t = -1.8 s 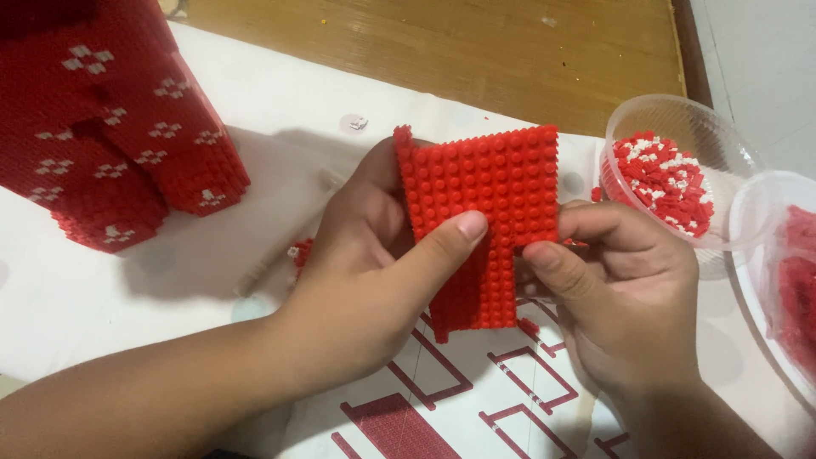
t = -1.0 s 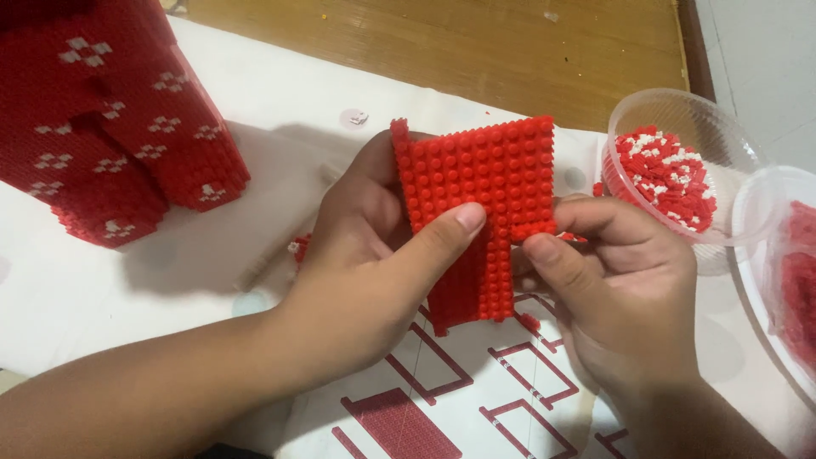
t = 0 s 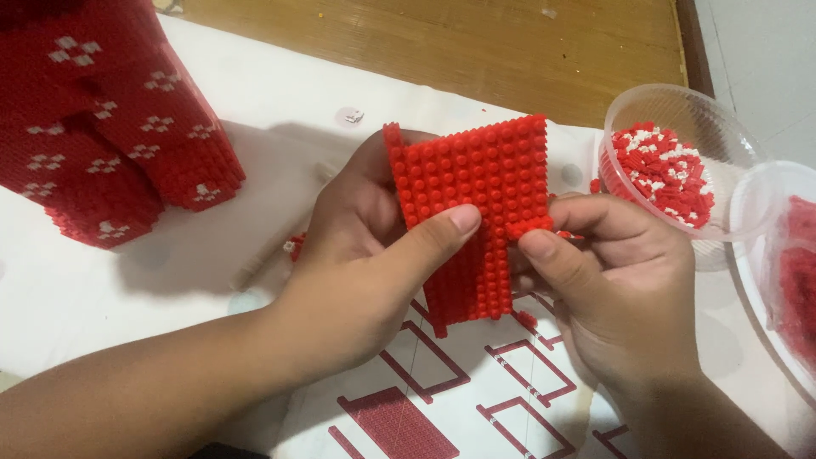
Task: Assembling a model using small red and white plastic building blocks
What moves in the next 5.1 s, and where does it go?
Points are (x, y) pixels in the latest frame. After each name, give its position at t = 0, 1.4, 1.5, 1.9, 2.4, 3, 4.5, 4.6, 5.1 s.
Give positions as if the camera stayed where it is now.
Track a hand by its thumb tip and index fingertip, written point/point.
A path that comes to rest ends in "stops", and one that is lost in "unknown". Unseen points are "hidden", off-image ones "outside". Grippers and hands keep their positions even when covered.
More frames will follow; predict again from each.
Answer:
red studded building-block panel: (471, 210) (473, 213) (474, 213) (474, 214) (463, 223) (459, 224) (464, 222) (466, 223) (474, 226)
small red building brick: (528, 227) (530, 227) (530, 228) (531, 229) (523, 240) (517, 240) (521, 236) (522, 237) (530, 233)
left hand: (468, 205)/(460, 166) (467, 206)/(464, 161) (469, 208)/(464, 162) (472, 210)/(468, 164) (494, 243)/(454, 196) (472, 221)/(449, 193) (476, 224)/(456, 187) (476, 225)/(458, 190) (460, 210)/(451, 203)
right hand: (529, 237)/(537, 228) (529, 242)/(548, 237) (529, 240)/(547, 238) (532, 241)/(552, 235) (520, 252)/(534, 245) (521, 254)/(533, 245) (523, 248)/(535, 240) (524, 248)/(539, 242) (533, 242)/(550, 236)

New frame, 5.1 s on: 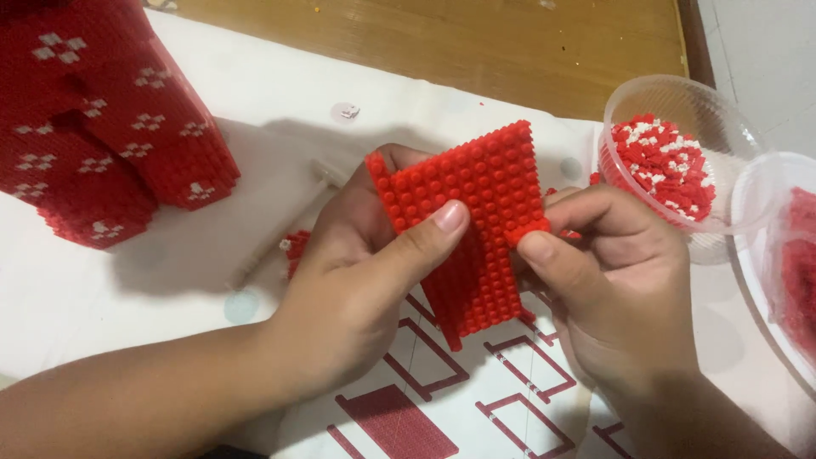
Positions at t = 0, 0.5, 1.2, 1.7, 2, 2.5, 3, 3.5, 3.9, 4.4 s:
red studded building-block panel: (468, 224) (461, 216) (445, 198) (449, 204) (457, 204) (461, 211) (460, 212) (465, 208) stops
small red building brick: (527, 231) (544, 240) (534, 221) (529, 216) (519, 225) (513, 228) (521, 228) (521, 220) (522, 231) (528, 220)
left hand: (453, 209)/(445, 202) (441, 191)/(439, 173) (428, 174)/(425, 157) (432, 178)/(431, 161) (443, 191)/(439, 163) (457, 196)/(440, 176) (444, 187)/(443, 166) (453, 197)/(446, 170) (454, 196)/(447, 169) (452, 192)/(450, 158)
right hand: (529, 240)/(547, 234) (541, 249)/(565, 252) (537, 239)/(569, 241) (532, 228)/(535, 199) (519, 242)/(537, 209) (515, 244)/(527, 229) (522, 245)/(535, 225) (530, 230)/(532, 212) (523, 236)/(532, 236) (542, 229)/(535, 216)

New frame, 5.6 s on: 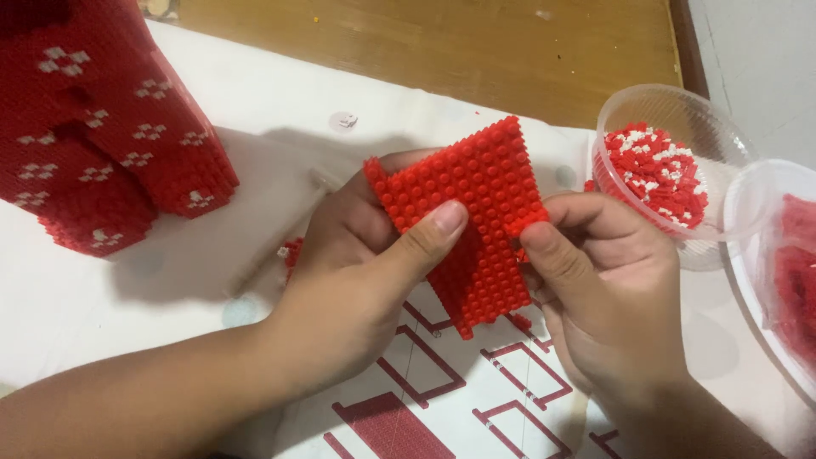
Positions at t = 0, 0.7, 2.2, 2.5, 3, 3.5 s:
red studded building-block panel: (465, 219) (469, 221) (468, 232) (469, 241) stops
small red building brick: (527, 222) (531, 224) (532, 232) (533, 237) (529, 244) (526, 239)
left hand: (459, 211)/(474, 178) (457, 210)/(472, 192) (469, 224)/(469, 206) (465, 218)/(480, 205) stops
right hand: (533, 233)/(539, 221) (534, 237)/(541, 223) (532, 244)/(533, 230) (531, 247)/(536, 237) (523, 250)/(541, 263) (523, 247)/(540, 258)

